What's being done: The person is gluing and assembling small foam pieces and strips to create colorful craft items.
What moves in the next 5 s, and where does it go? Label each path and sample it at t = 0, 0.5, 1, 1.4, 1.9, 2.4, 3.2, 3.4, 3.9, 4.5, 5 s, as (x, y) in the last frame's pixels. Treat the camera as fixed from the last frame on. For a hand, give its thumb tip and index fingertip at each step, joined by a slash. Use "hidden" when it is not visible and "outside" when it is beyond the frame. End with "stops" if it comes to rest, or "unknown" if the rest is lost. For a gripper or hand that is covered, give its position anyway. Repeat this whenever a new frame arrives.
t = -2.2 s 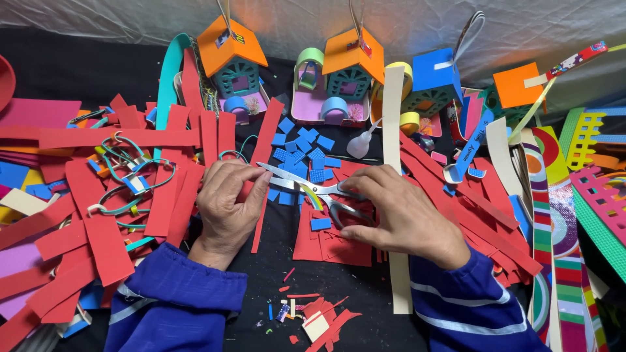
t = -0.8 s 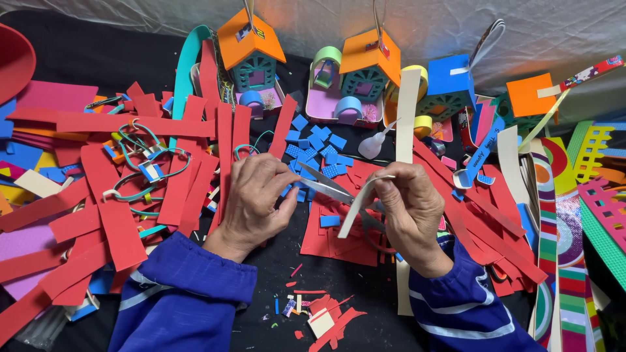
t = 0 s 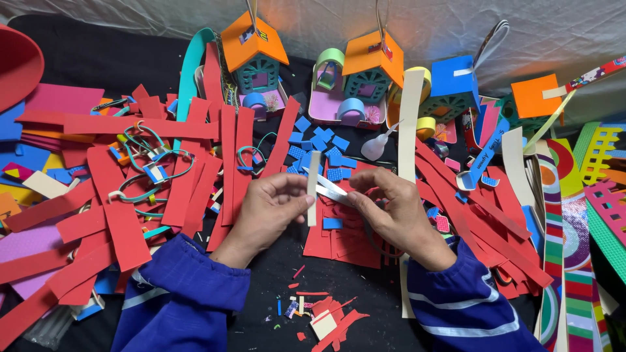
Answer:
short yellow patterned strip with cream back: (313, 188) (323, 211) (333, 207) (330, 209) (326, 206) (325, 206) (326, 199) (328, 198) (327, 198) (324, 195) (331, 233)
left hand: (314, 199)/(313, 181) (313, 205)/(323, 196) (330, 213)/(335, 198) (331, 212)/(332, 199) (323, 201)/(325, 190) (321, 197)/(321, 184) (323, 197)/(318, 182) (323, 196)/(323, 185) (317, 189)/(319, 184) (328, 199)/(325, 182) (333, 221)/(341, 247)
right hand: (349, 193)/(350, 179) (326, 230)/(330, 208) (332, 217)/(337, 194) (326, 225)/(330, 199) (330, 221)/(332, 200) (326, 230)/(328, 198) (337, 211)/(334, 192) (339, 208)/(337, 187) (341, 206)/(339, 184) (340, 208)/(344, 186) (358, 225)/(346, 224)

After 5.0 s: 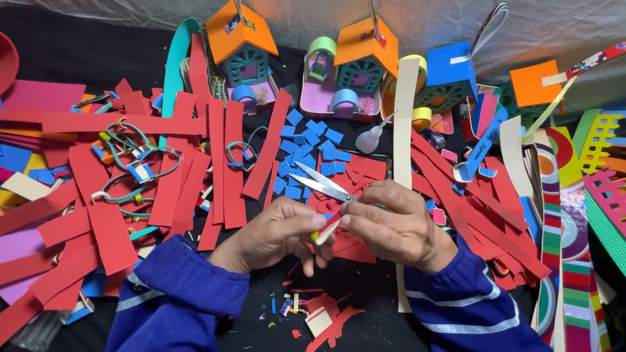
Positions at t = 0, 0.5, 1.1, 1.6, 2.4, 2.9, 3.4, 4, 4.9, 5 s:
scissors with gray and red handles: (346, 198) (350, 197) (374, 187) (355, 180) (317, 197) (317, 193) (330, 196) (369, 157) (368, 160) (355, 168)
short yellow patterned strip with cream back: (326, 231) (299, 174) (277, 158) (271, 159) (274, 159) (280, 163) (250, 152) (329, 213) (315, 176) (281, 154)
left hand: (327, 219)/(336, 245) (295, 176)/(300, 175) (279, 166)/(280, 163) (274, 162)/(273, 158) (278, 166)/(275, 164) (284, 170)/(280, 167) (255, 156)/(251, 153) (321, 214)/(328, 214) (308, 186)/(315, 177) (280, 164)/(286, 155)
right hand: (352, 222)/(339, 221) (379, 242)/(380, 199) (404, 214)/(386, 185) (379, 253)/(338, 173) (326, 270)/(323, 198) (327, 266)/(323, 195) (353, 257)/(321, 201) (352, 196)/(348, 160) (347, 210)/(352, 160) (387, 225)/(346, 184)

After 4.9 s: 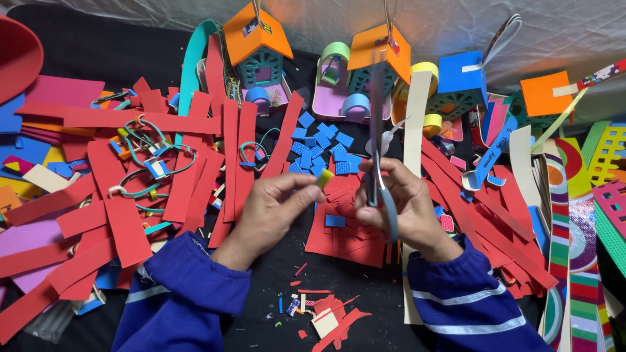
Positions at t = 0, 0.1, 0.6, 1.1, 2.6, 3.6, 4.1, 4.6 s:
scissors with gray and red handles: (378, 166) (365, 173) (347, 199) (346, 198) (384, 168) (380, 165) (326, 198) (328, 198)
short yellow patterned strip with cream back: (324, 180) (292, 157) (271, 151) (274, 151) (320, 182) (322, 188) (286, 159) (294, 164)
left hand: (317, 190)/(324, 181) (290, 167)/(296, 158) (269, 157)/(277, 152) (273, 158)/(281, 152) (312, 195)/(313, 164) (320, 200)/(322, 189) (294, 172)/(289, 168) (302, 177)/(297, 170)
right hand: (355, 215)/(361, 165) (396, 230)/(354, 189) (407, 252)/(344, 224) (400, 247)/(344, 221) (386, 239)/(363, 181) (351, 207)/(362, 167) (316, 253)/(330, 203) (321, 253)/(331, 207)

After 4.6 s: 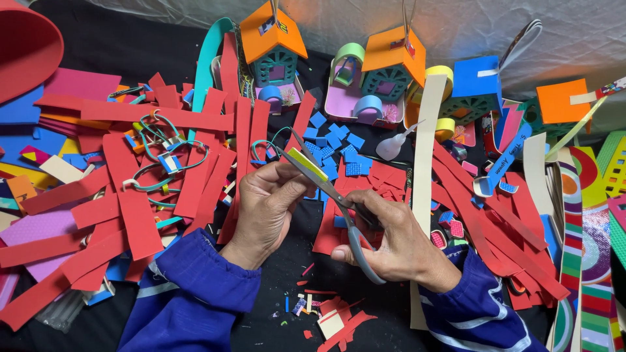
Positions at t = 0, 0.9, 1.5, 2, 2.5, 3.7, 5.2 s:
short yellow patterned strip with cream back: (307, 164) (310, 168) (310, 171) (311, 167) (310, 166) (302, 168) (310, 179)
left hand: (314, 178)/(310, 170) (316, 181)/(314, 172) (319, 185)/(314, 178) (315, 184)/(308, 174) (298, 174)/(294, 163) (295, 172)/(288, 163) (300, 185)/(298, 175)
right hand: (331, 254)/(342, 209) (345, 265)/(348, 211) (346, 268)/(350, 211) (342, 258)/(345, 211) (343, 259)/(345, 214) (335, 254)/(336, 217) (329, 257)/(336, 218)

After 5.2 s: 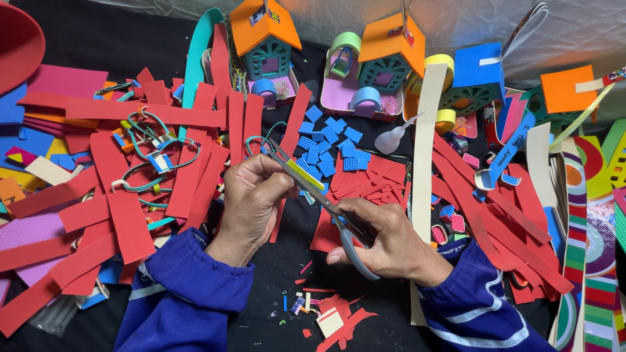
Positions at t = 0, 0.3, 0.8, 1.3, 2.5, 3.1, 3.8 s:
scissors with gray and red handles: (332, 208) (334, 208) (400, 171) (437, 186) (435, 190) (428, 200) (428, 200)
short yellow patterned strip with cream back: (305, 175) (306, 174) (301, 185) (306, 187) (327, 181) hidden hidden
small blue foam rectangle: (340, 219) (340, 219) (340, 219) (340, 219) (340, 219) (338, 218) (321, 162)
left hand: (295, 181)/(293, 172) (295, 182)/(293, 172) (296, 184)/(294, 179) (305, 183)/(307, 165) (293, 168)/(302, 155) (312, 186)/(330, 173) (287, 163)/(292, 154)
right hand: (326, 255)/(333, 215) (328, 251)/(334, 214) (377, 202)/(385, 154) (462, 217)/(448, 191) (467, 213)/(472, 211) (347, 228)/(340, 211) (317, 185)/(316, 156)

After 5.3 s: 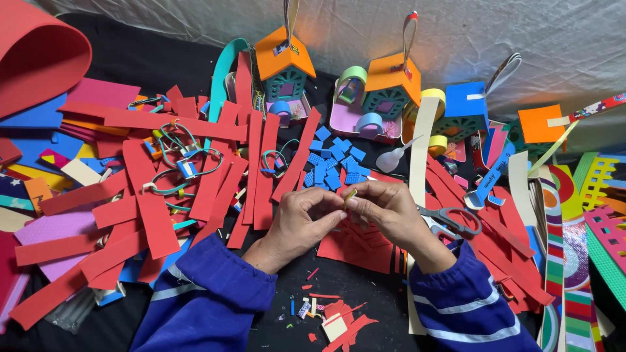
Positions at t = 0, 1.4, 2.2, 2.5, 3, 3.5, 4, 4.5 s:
short yellow patterned strip with cream back: (348, 198) (347, 222) stops
thin yellow and blue sliver: (324, 229) (324, 229) (324, 229) (312, 225) (335, 219) (364, 210) stops
left hand: (344, 214)/(344, 203) (339, 229)/(348, 223) (335, 210)/(350, 205) (307, 173)/(306, 162) (309, 184)/(312, 177) stops
right hand: (348, 201)/(341, 194) (365, 214)/(362, 208) (396, 191)/(381, 194) (334, 230)/(326, 223) (367, 216)/(357, 208) (386, 193)/(383, 187) (369, 235)/(360, 230) (363, 239)/(359, 230)

